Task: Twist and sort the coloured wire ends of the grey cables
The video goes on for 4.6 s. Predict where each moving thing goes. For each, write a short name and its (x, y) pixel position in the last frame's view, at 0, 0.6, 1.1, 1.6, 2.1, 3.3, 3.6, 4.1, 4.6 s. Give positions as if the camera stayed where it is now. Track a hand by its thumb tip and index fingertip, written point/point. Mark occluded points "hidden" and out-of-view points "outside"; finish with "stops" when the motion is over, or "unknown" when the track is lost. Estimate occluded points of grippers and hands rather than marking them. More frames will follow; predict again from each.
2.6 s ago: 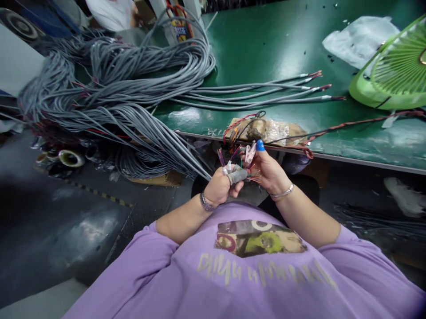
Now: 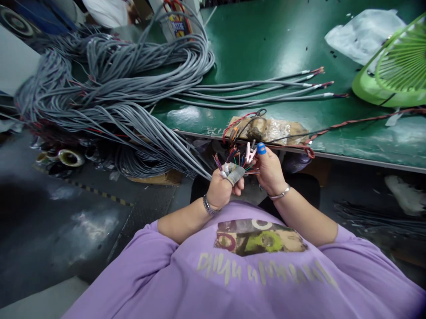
bunch of grey cables with coloured wire ends: (185, 153) (186, 153) (190, 157) (192, 159) (187, 156) (183, 155) stops
left hand: (246, 168)/(240, 177) (247, 171)/(240, 181) (251, 182)/(243, 189) (256, 189)/(244, 193) (247, 178)/(241, 186) (242, 172)/(238, 181) (238, 169)/(235, 178) (242, 176)/(238, 183) (241, 174)/(236, 181)
right hand: (260, 142)/(253, 155) (262, 136)/(245, 150) (253, 171)/(253, 176) (244, 177)/(246, 179) (245, 179)/(248, 176) (241, 171)/(244, 171) (242, 171)/(247, 171) (244, 170)/(245, 170) (258, 160)/(248, 170)

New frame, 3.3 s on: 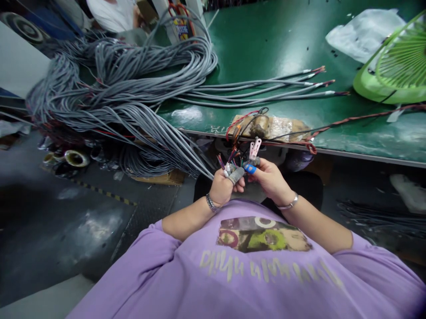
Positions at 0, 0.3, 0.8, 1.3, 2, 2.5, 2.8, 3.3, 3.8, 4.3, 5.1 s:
left hand: (245, 168)/(241, 177) (241, 165)/(239, 174) (245, 172)/(241, 179) (244, 170)/(239, 177) (250, 166)/(246, 170) (250, 166)/(245, 172) (249, 166)/(244, 173) (249, 169)/(244, 175) (251, 166)/(244, 174) (246, 168)/(241, 175) (248, 164)/(244, 172)
right hand: (244, 167)/(247, 168) (245, 167)/(250, 168) (247, 167)/(248, 167) (261, 157)/(250, 166) (261, 133)/(248, 147) (262, 131)/(251, 146) (265, 133)/(249, 147) (258, 138)/(248, 148) (262, 132)/(248, 146) (263, 133)/(249, 147) (259, 135)/(250, 146)

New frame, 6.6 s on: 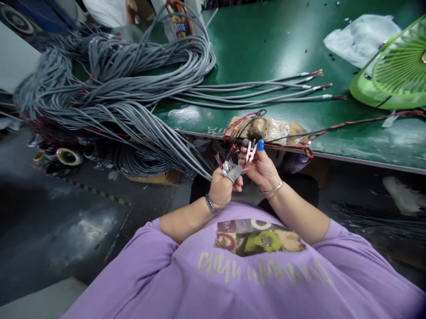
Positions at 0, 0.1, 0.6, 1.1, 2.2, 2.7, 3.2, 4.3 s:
bunch of grey cables with coloured wire ends: (185, 153) (185, 153) (185, 153) (185, 153) (193, 157) (188, 154) (184, 154) (184, 152)
left hand: (243, 165)/(239, 173) (243, 165)/(239, 173) (244, 165)/(239, 173) (240, 170)/(237, 177) (253, 180)/(245, 186) (246, 171)/(241, 182) (237, 170)/(236, 180) (238, 169)/(236, 175)
right hand: (259, 136)/(247, 145) (258, 136)/(247, 143) (256, 136)/(247, 145) (265, 140)/(246, 153) (243, 170)/(243, 169) (244, 170)/(246, 171) (240, 168)/(241, 169) (261, 144)/(251, 158)

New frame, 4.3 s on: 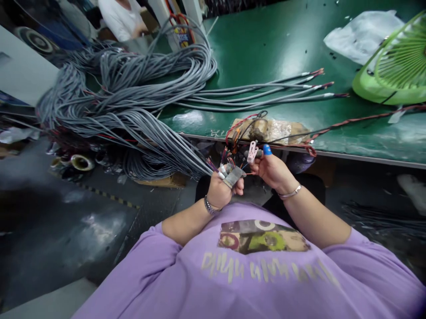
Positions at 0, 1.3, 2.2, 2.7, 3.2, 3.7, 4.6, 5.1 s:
bunch of grey cables with coloured wire ends: (188, 154) (193, 154) (190, 156) (188, 157) (189, 157) (189, 157) (191, 159) (194, 160)
left hand: (240, 169)/(239, 176) (244, 172)/(242, 179) (241, 169)/(240, 178) (243, 167)/(242, 176) (247, 168)/(243, 176) (250, 169)/(245, 176) (250, 177)/(244, 183) (257, 185)/(246, 188)
right hand: (263, 145)/(253, 158) (267, 136)/(248, 152) (264, 144)/(255, 156) (262, 139)/(250, 154) (261, 135)/(252, 150) (263, 136)/(252, 150) (250, 170)/(249, 173) (244, 175)/(246, 177)

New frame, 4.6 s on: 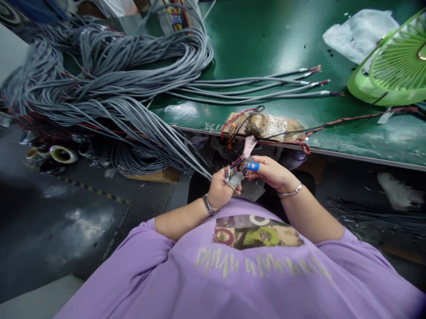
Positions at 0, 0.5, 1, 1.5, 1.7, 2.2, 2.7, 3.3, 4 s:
left hand: (245, 172)/(239, 179) (251, 180)/(241, 183) (237, 167)/(235, 175) (242, 160)/(239, 169) (243, 162)/(240, 170) (243, 164)/(240, 171) (238, 165)/(237, 173) (242, 172)/(241, 171) (245, 169)/(245, 166)
right hand: (246, 166)/(244, 169) (239, 171)/(241, 172) (257, 144)/(246, 157) (260, 134)/(246, 149) (259, 131)/(246, 146) (263, 134)/(246, 149) (249, 170)/(244, 168) (243, 163)/(244, 167) (257, 132)/(246, 147)

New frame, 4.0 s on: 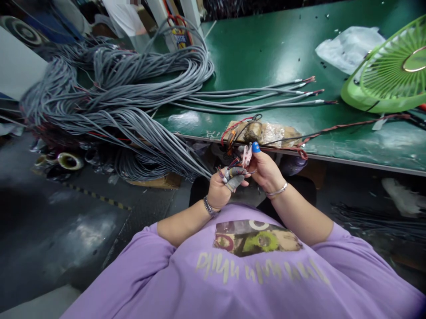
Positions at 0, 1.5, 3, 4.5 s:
bunch of grey cables with coloured wire ends: (185, 156) (182, 162) (172, 160) (177, 160)
left hand: (244, 175)/(245, 172) (243, 181)/(237, 174) (252, 197)/(256, 180) (245, 182)/(237, 188)
right hand: (255, 139)/(245, 154) (239, 172)/(244, 176) (253, 185)/(252, 183) (235, 178)/(238, 175)

